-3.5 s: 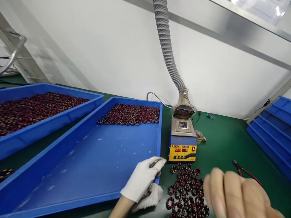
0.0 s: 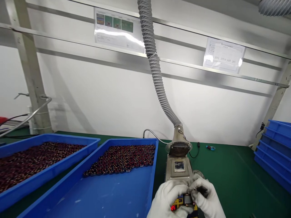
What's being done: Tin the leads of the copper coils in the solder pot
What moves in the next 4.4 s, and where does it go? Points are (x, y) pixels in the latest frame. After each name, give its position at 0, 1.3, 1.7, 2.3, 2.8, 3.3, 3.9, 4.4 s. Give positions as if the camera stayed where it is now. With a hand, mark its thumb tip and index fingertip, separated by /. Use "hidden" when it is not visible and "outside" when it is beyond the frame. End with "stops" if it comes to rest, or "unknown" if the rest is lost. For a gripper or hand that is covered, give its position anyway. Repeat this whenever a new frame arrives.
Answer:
copper-wound ring coil: (187, 199) (180, 188) (177, 195) (179, 193) (178, 195) (176, 192) (174, 200) (177, 199)
left hand: (177, 209)/(188, 193) (173, 194)/(180, 183) (165, 186)/(172, 189) (173, 190)/(178, 193) (173, 192)/(178, 194) (168, 184)/(171, 184) (170, 191)/(172, 194) (162, 196)/(165, 190)
right hand: (191, 193)/(190, 197) (183, 188)/(179, 178) (182, 196)/(177, 186) (181, 195)/(176, 184) (179, 197)/(176, 185) (181, 192)/(178, 183) (180, 197)/(175, 188) (180, 198)/(178, 187)

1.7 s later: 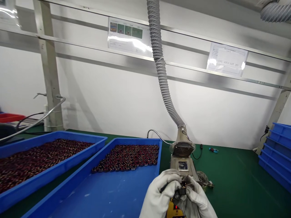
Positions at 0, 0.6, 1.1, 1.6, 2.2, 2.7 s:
left hand: (172, 180)/(179, 183) (179, 185)/(184, 187) (180, 186)/(184, 188) (175, 178)/(178, 179) (176, 185)/(179, 187) (169, 188)/(172, 184)

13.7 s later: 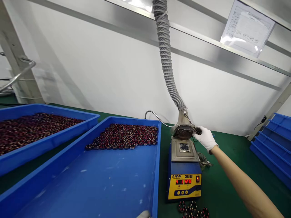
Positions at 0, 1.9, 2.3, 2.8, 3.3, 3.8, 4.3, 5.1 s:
copper-wound ring coil: (198, 131) (141, 146) hidden hidden hidden hidden hidden hidden
copper-wound ring coil: hidden hidden hidden hidden (202, 163) (197, 176) (197, 177) (191, 173)
right hand: (194, 134)/(194, 129) (135, 143)/(137, 142) (200, 152)/(200, 144) (233, 178)/(226, 173) (207, 167)/(199, 162) (200, 188)/(196, 173) (213, 162)/(205, 163) (197, 174)/(191, 171)

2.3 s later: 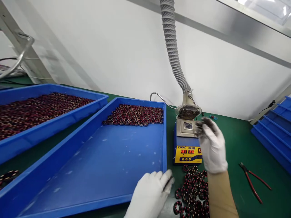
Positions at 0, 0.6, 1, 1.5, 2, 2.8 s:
copper-wound ring coil: hidden hidden (204, 134) (199, 143) (199, 144) (194, 141)
left hand: (165, 180)/(169, 174) (181, 164)/(183, 164) (197, 142)/(199, 133) (197, 147)/(198, 137) (198, 144)/(198, 138) (192, 146)/(193, 140)
right hand: (203, 126)/(203, 119) (231, 145)/(225, 142) (209, 137)/(202, 134) (201, 150)/(199, 141) (214, 134)/(207, 136) (199, 142)/(194, 140)

